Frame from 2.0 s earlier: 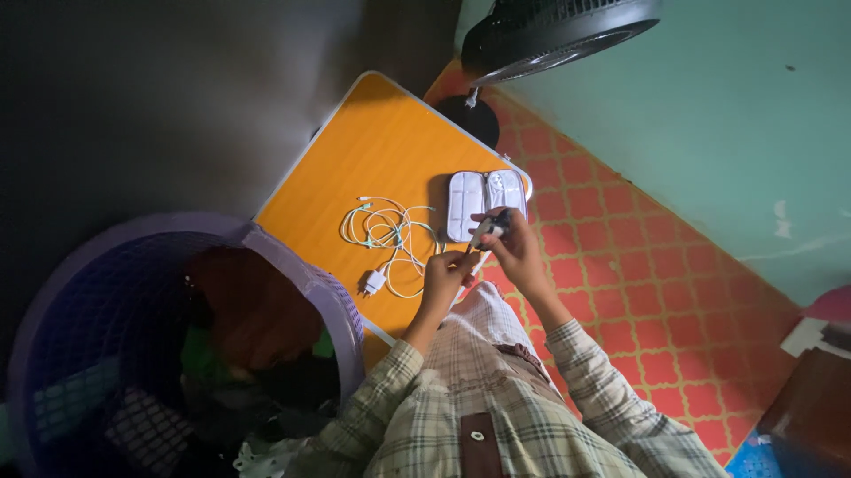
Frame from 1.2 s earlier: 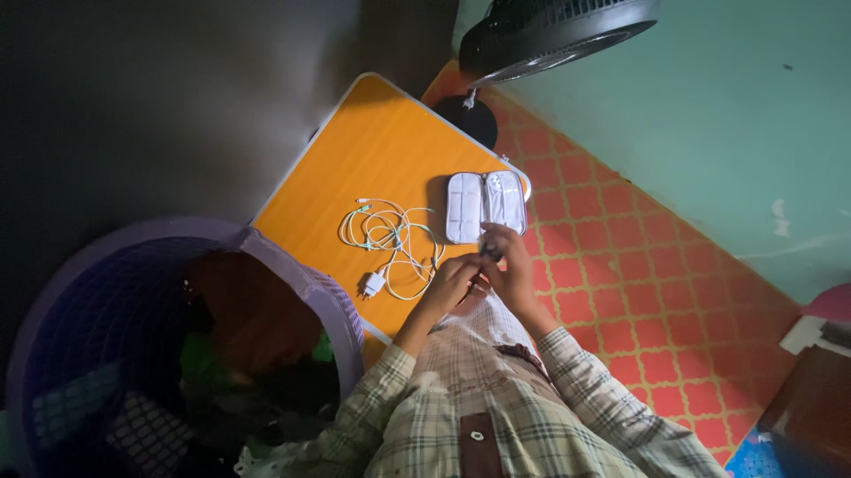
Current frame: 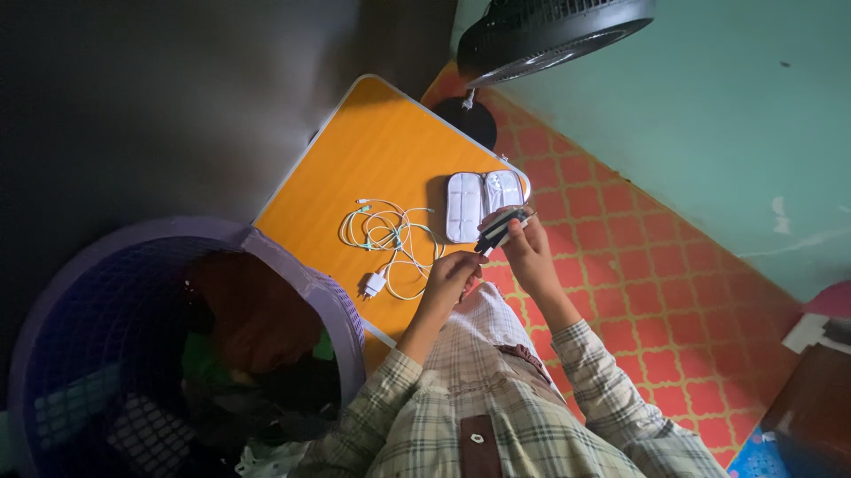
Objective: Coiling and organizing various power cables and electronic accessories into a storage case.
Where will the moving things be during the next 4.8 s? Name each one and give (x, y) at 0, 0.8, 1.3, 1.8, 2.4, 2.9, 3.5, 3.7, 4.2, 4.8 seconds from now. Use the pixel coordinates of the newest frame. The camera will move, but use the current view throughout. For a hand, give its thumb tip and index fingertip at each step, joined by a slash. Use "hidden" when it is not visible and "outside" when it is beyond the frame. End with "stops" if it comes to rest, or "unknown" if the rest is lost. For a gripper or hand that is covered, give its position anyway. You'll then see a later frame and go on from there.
black cable wound around a gray adapter: (501, 228) (482, 260) (484, 248) (504, 227) (472, 273) (479, 276) (515, 247) (541, 231) (515, 252) (495, 272)
left hand: (473, 258)/(482, 261) (475, 253)/(487, 270) (478, 269)/(484, 271) (479, 268)/(489, 269) (463, 245)/(455, 242) (464, 261)/(464, 278) (480, 265)/(478, 291) (496, 282)/(503, 289) (494, 275)/(505, 285) (482, 254)/(473, 262)
right hand: (514, 220)/(498, 216) (477, 272)/(471, 238) (492, 250)/(489, 228) (501, 229)/(511, 209) (469, 286)/(467, 257) (475, 281)/(477, 252) (534, 237)/(507, 233) (566, 221)/(544, 219) (525, 240)/(523, 234) (491, 265)/(483, 260)

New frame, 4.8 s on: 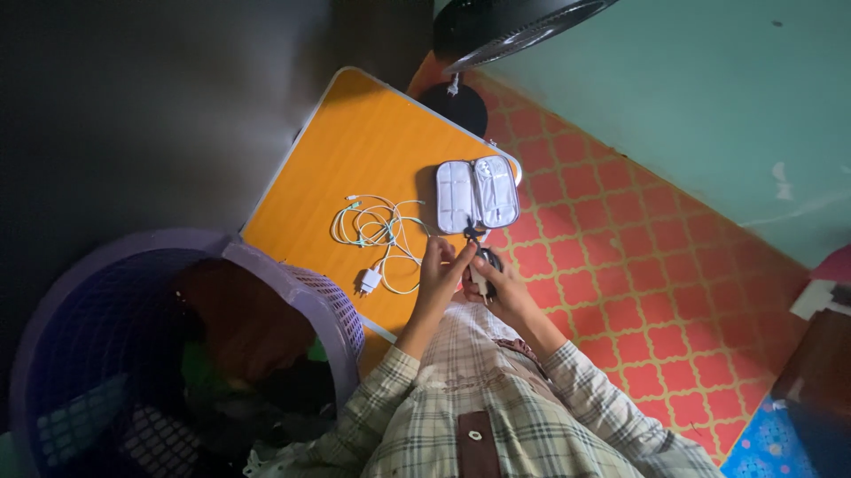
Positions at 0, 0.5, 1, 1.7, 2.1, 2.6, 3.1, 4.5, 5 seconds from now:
black cable wound around a gray adapter: (484, 267) (481, 261) (464, 255) (452, 256) (460, 255) (467, 254) (457, 243) (505, 262) (495, 248)
left hand: (470, 250)/(462, 257) (479, 267)/(484, 245) (476, 264)/(461, 241) (464, 267)/(438, 234) (470, 267)/(457, 242) (479, 264)/(459, 241) (473, 252)/(456, 233) (512, 272)/(505, 253) (494, 250)/(485, 242)
right hand: (479, 260)/(472, 255) (490, 257)/(481, 235) (491, 263)/(491, 249) (481, 265)/(479, 252) (478, 269)/(488, 255) (490, 261)/(500, 261) (481, 247)/(479, 232) (514, 241)/(511, 242) (504, 243)/(495, 242)

